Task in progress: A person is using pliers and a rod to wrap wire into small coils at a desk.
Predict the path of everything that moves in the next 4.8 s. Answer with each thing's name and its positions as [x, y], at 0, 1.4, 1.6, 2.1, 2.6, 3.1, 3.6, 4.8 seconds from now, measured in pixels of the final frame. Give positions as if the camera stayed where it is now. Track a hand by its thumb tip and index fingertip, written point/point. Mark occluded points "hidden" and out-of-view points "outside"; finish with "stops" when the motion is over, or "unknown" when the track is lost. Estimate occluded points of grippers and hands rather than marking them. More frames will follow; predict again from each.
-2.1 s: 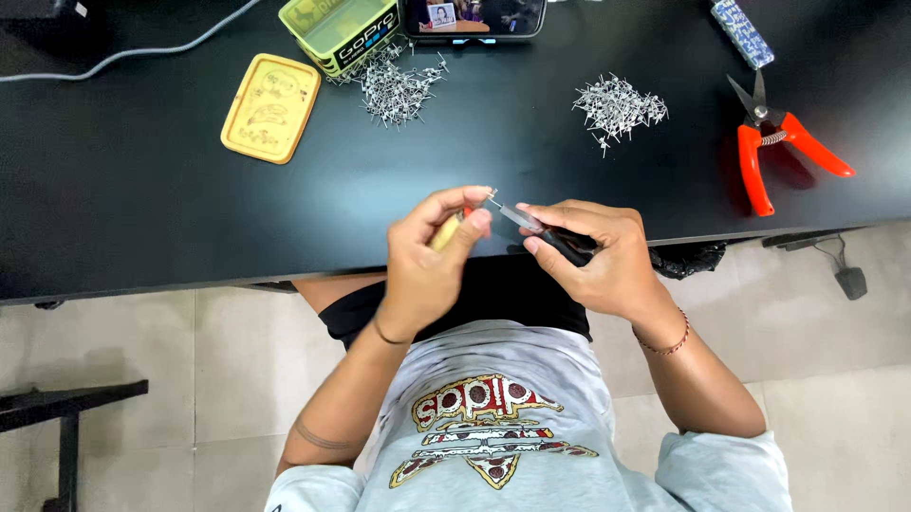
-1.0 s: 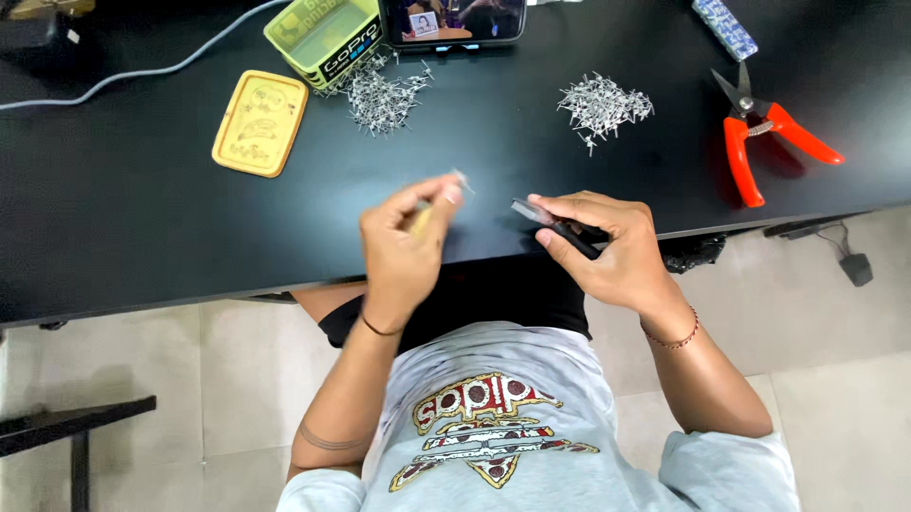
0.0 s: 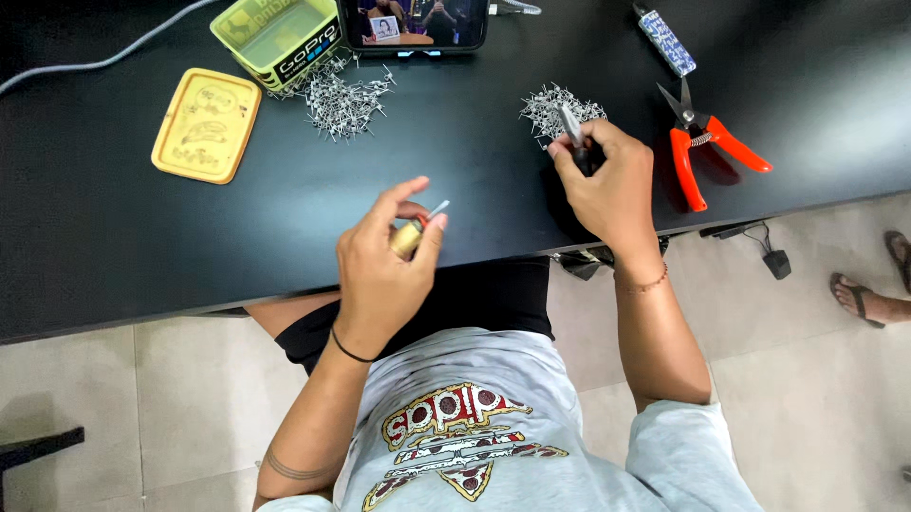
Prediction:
black-handled pliers: [581, 148] [497, 242] [500, 243] [496, 240] [498, 242] [496, 243] [496, 237] [508, 240]
wooden-handled coiling rod: [411, 233] [398, 243] [400, 246] [394, 235] [392, 240] [396, 242] [401, 230] [407, 238]
left hand: [443, 219]/[428, 181] [432, 222]/[434, 209] [434, 221]/[441, 208] [429, 213]/[428, 217] [416, 215]/[427, 195] [433, 227]/[432, 203] [425, 204]/[426, 185] [441, 222]/[426, 192]
right hand: [555, 149]/[560, 144] [473, 245]/[468, 219] [473, 246]/[468, 221] [475, 243]/[465, 217] [473, 247]/[466, 220] [470, 246]/[465, 218] [476, 241]/[464, 219] [486, 241]/[473, 222]

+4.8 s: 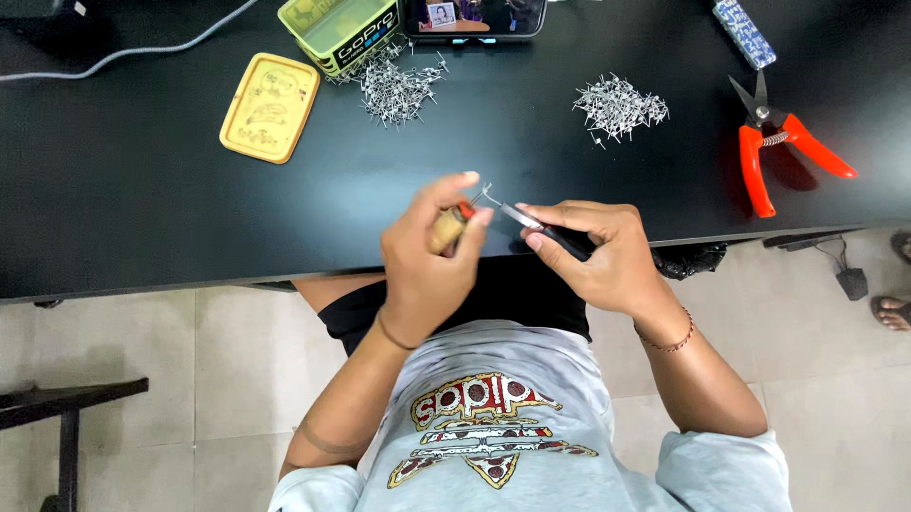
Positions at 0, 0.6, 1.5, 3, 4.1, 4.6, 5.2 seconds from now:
black-handled pliers: [552, 233] [554, 236] [556, 238] [596, 336] [628, 179] [609, 159] [581, 222]
wooden-handled coiling rod: [450, 225] [448, 233] [456, 229] [461, 304] [393, 197] [449, 231] [477, 253]
small silver wire piece: [488, 193] [494, 201] [499, 200] [488, 330] hidden hidden hidden
left hand: [484, 210]/[471, 179] [484, 219]/[487, 196] [492, 214]/[492, 194] [494, 339]/[486, 294] [413, 180]/[362, 108] [486, 221]/[480, 174] [522, 239]/[528, 210]
right hand: [529, 233]/[517, 213] [531, 242]/[519, 219] [533, 240]/[518, 218] [569, 329]/[559, 301] [615, 177]/[624, 180] [584, 159]/[590, 159] [514, 227]/[532, 219]

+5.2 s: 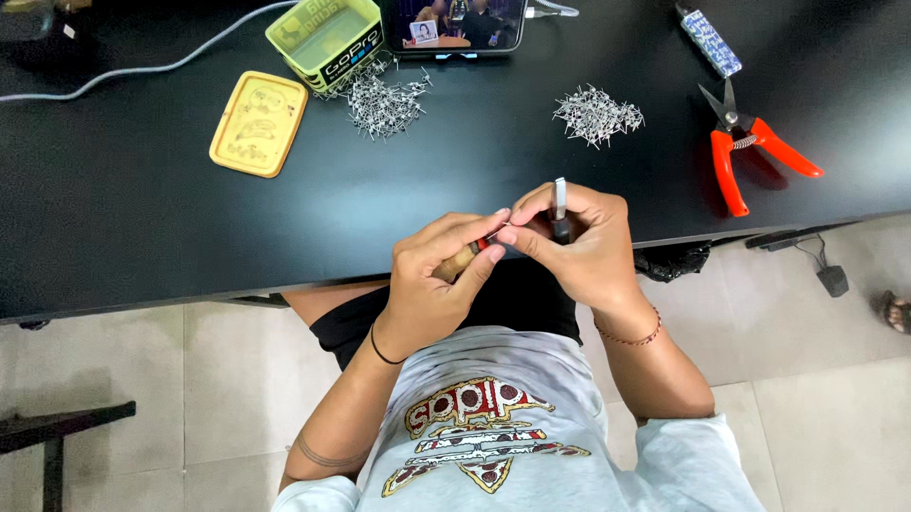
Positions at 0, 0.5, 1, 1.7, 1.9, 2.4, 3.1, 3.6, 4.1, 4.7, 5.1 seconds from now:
black-handled pliers: [561, 225] [527, 242] [518, 246] [523, 244] [527, 240] [519, 241] [519, 237] [524, 235] [526, 238] stops
wooden-handled coiling rod: [461, 257] [424, 237] [420, 245] [417, 238] [417, 238] [423, 241] [427, 224] [429, 234] [436, 250] [433, 247] [432, 239]
small silver wire piece: [508, 223] [456, 212] [461, 217] [461, 216] [454, 213] [455, 205] [458, 196] [464, 199] [469, 208] stops
left hand: [504, 243]/[509, 215] [450, 217]/[450, 205] [454, 224]/[454, 211] [454, 216]/[456, 216] [445, 210]/[448, 198] [462, 227]/[456, 200] [452, 204]/[444, 188] [452, 212]/[460, 197] [452, 218]/[462, 206] [455, 218]/[468, 208] [465, 221]/[469, 207]
right hand: [497, 232]/[514, 224] [507, 247]/[498, 214] [492, 246]/[485, 217] [500, 248]/[492, 216] [503, 245]/[496, 214] [492, 242]/[488, 212] [503, 238]/[494, 217] stops

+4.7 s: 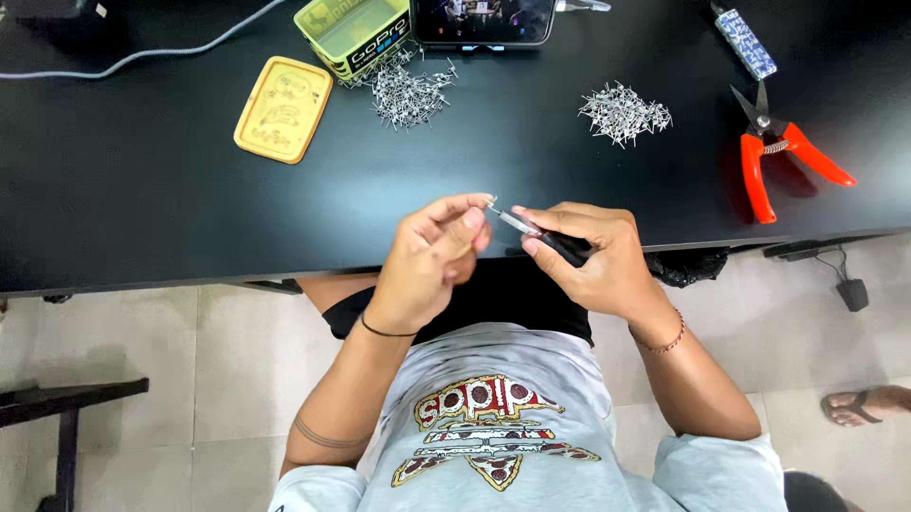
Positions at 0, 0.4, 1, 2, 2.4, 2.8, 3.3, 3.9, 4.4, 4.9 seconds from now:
black-handled pliers: [549, 238] [552, 239] [559, 242] [629, 159] [630, 172] [599, 179] [590, 213] [546, 239] stops
wooden-handled coiling rod: [453, 242] [453, 233] [460, 235] [411, 190] [412, 192] [456, 224] [478, 253] [443, 235] [446, 236] [451, 227]
small silver wire piece: hidden hidden hidden hidden [582, 159] [558, 166] [530, 218] [486, 207] [490, 210] [493, 203]
left hand: [477, 213]/[490, 204] [487, 217]/[491, 202] [497, 215]/[500, 203] [432, 171]/[385, 112] [435, 176]/[409, 132] [490, 213]/[484, 172] [522, 242]/[524, 212] [479, 215]/[479, 202] [479, 214]/[490, 208] [485, 203]/[480, 206]
right hand: [528, 238]/[518, 218] [529, 239]/[519, 219] [538, 242]/[526, 220] [620, 164]/[623, 132] [609, 171]/[601, 162] [570, 169]/[565, 166] [520, 224]/[537, 215] [525, 241]/[517, 209] stops

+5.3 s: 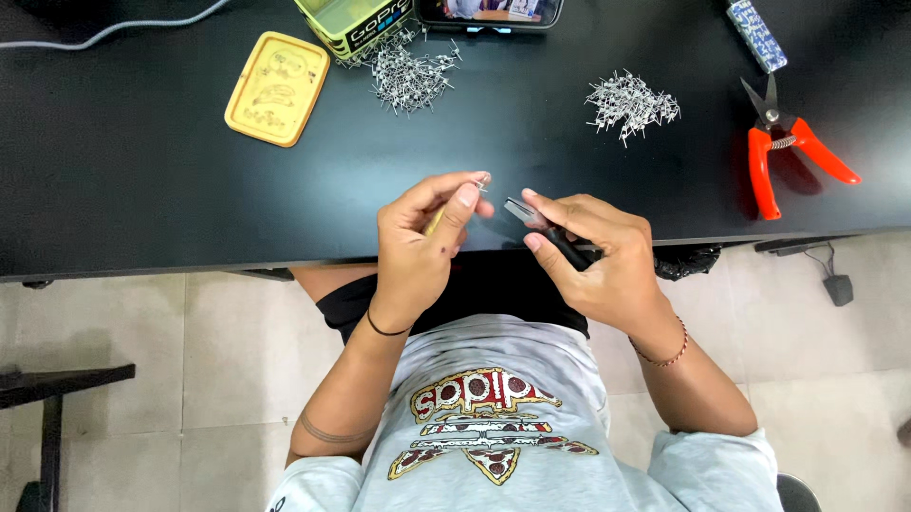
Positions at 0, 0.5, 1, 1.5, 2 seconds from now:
left hand: [471, 190]/[484, 179] [487, 211]/[486, 182] [493, 205]/[492, 180] stops

